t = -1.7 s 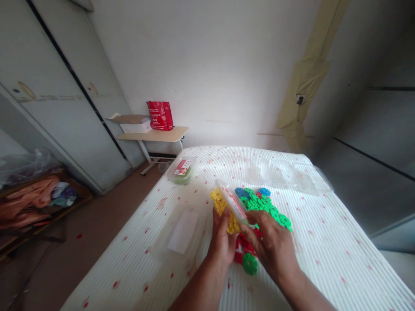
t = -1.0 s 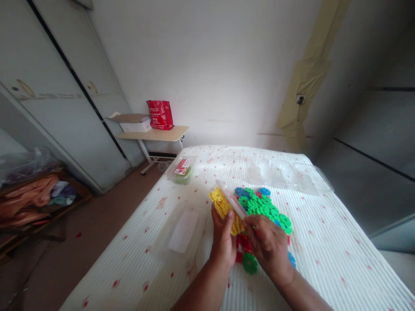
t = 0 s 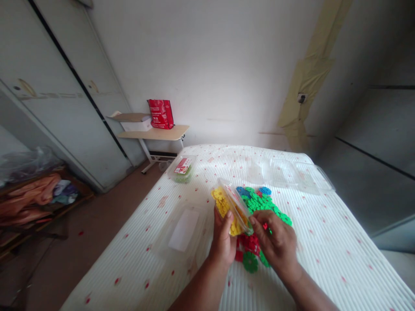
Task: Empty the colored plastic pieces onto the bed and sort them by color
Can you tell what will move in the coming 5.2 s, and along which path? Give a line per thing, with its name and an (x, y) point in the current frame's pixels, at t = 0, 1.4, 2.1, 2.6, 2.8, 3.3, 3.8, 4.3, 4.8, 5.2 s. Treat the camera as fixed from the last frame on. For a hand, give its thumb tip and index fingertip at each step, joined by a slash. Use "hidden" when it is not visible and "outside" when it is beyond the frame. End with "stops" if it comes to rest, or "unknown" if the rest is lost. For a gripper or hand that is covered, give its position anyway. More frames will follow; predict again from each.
clear plastic container: (229, 212) (230, 212) (235, 214) (240, 215) (239, 213) (245, 208) (246, 206) (231, 189) (246, 197) (240, 205)
clear lid with label: (235, 203) (239, 201) (243, 201) (265, 184) (273, 183) (277, 184) (269, 187) (279, 184) (257, 192) (252, 197)
yellow plastic gear pieces: (227, 212) (228, 210) (233, 214) (239, 214) (237, 211) (245, 208) (258, 214) (262, 214) stops
left hand: (230, 211)/(224, 197) (228, 214)/(224, 198) (223, 211)/(227, 199) (224, 210)/(233, 201) (226, 209)/(230, 200) (244, 200)/(230, 187) (248, 201)/(229, 182) (215, 184)/(222, 183) (227, 195)/(226, 191) (227, 200)/(225, 192)
right hand: (254, 222)/(254, 228) (250, 215)/(247, 206) (262, 216)/(254, 206) (273, 204)/(274, 206) (280, 203)/(279, 203) (282, 203)/(280, 203) (277, 205)/(275, 205) (281, 204)/(279, 201) (267, 212)/(263, 200) (266, 213)/(262, 201)

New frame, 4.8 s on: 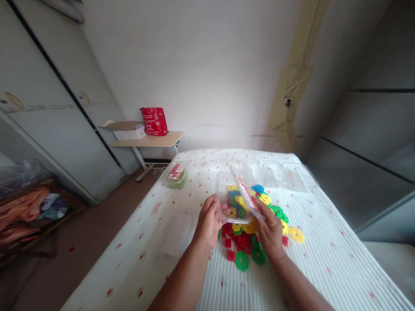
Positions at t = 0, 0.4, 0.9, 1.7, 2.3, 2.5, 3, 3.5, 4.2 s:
clear plastic container: (233, 198) (228, 206) (218, 173) (226, 170) (226, 171) stops
clear lid with label: (245, 193) (241, 199) (286, 182) (284, 182) (275, 183) (274, 184) (213, 211) (178, 228) (176, 236)
left hand: (217, 198)/(217, 194) (217, 202)/(216, 195) (211, 173)/(210, 168) (220, 172)/(217, 168) (220, 169)/(217, 170) (213, 174)/(213, 173) (182, 206)/(186, 196) (157, 238)/(161, 229) (152, 249)/(157, 240)
right hand: (254, 212)/(251, 200) (253, 212)/(250, 201) (283, 198)/(278, 192) (280, 199)/(274, 197) (274, 200)/(268, 198) (273, 201)/(267, 200) (234, 214)/(229, 228) (198, 216)/(203, 205) (194, 219)/(197, 215)

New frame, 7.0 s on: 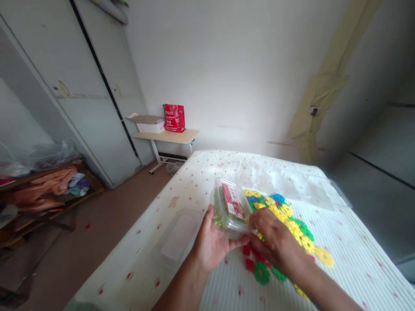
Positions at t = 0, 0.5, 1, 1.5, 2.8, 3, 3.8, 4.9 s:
clear plastic container: (230, 212) (244, 220) (242, 221) (242, 221) (238, 220) (241, 220) (261, 201) (214, 175)
clear lid with label: (232, 203) (247, 214) (244, 214) (244, 215) (301, 199) (307, 205) (307, 220) (307, 224)
lime green plastic pieces: (226, 213) (241, 220) (240, 222) (240, 221) (237, 220) (241, 221) (273, 213) (276, 215)
left hand: (213, 207)/(232, 205) (232, 217)/(247, 215) (231, 218)/(245, 216) (228, 218)/(245, 214) (222, 216)/(232, 209) (225, 216)/(234, 211) (265, 199)/(247, 180) (206, 170)/(213, 175)
right hand: (253, 230)/(250, 231) (255, 249)/(252, 244) (256, 249)/(253, 245) (250, 251)/(250, 251) (300, 220)/(300, 213) (311, 224)/(309, 220) (318, 233)/(314, 230) (317, 236)/(314, 234)

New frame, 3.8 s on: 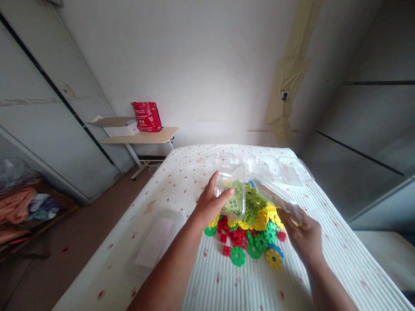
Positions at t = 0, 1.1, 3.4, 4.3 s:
clear plastic container: (231, 191) (190, 172) hidden (201, 167)
clear lid with label: (276, 200) (274, 203) (275, 203) (174, 232)
left hand: (231, 189)/(217, 172) (180, 168)/(189, 172) unknown
right hand: (280, 211)/(279, 209) (279, 214)/(279, 212) (278, 216)/(281, 215) (190, 225)/(196, 213)

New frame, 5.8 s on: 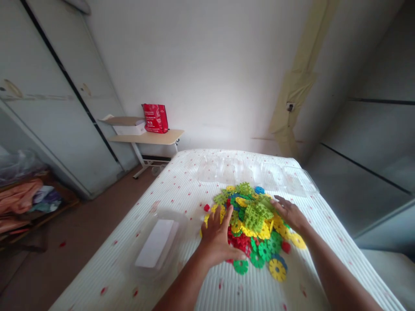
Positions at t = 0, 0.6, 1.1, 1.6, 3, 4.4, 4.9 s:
lime green plastic pieces: (253, 210) (250, 216) (255, 223) hidden hidden hidden hidden
pile of mixed colored plastic pieces: (252, 225) (252, 227) (253, 230) (249, 228) (251, 237) (249, 237) (250, 246)
left hand: (242, 261)/(229, 208) (248, 243)/(240, 206) (245, 225)/(239, 202) (236, 214)/(228, 200) (238, 195)/(230, 188) (244, 232)/(248, 210) (236, 301)/(237, 249)
right hand: (273, 204)/(270, 201) (255, 211)/(256, 199) (255, 210)/(256, 196) (254, 204)/(258, 188) (242, 200)/(242, 195) (254, 229)/(250, 203) (296, 284)/(286, 233)

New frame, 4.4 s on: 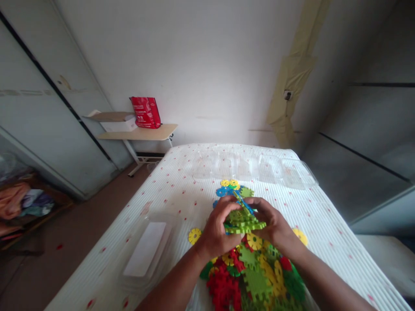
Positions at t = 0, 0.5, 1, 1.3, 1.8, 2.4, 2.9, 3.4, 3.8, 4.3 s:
pile of mixed colored plastic pieces: (246, 242) (248, 249) (248, 250) (247, 241) (242, 230) (235, 231) (237, 236) (239, 230) (241, 228) (236, 237)
left hand: (241, 235)/(245, 211) (233, 310)/(234, 253) (237, 310)/(237, 258) (239, 275)/(239, 238) (241, 240)/(231, 210) (239, 240)/(222, 204) (222, 194)/(215, 187) (231, 199)/(231, 195) (233, 196)/(235, 194) (215, 201)/(219, 191)
right hand: (251, 231)/(246, 203) (297, 286)/(286, 232) (281, 294)/(275, 249) (259, 256)/(263, 223) (243, 226)/(241, 210) (241, 220)/(227, 194) (282, 230)/(279, 205) (246, 227)/(246, 194) (243, 210)/(249, 187) (234, 217)/(226, 199)

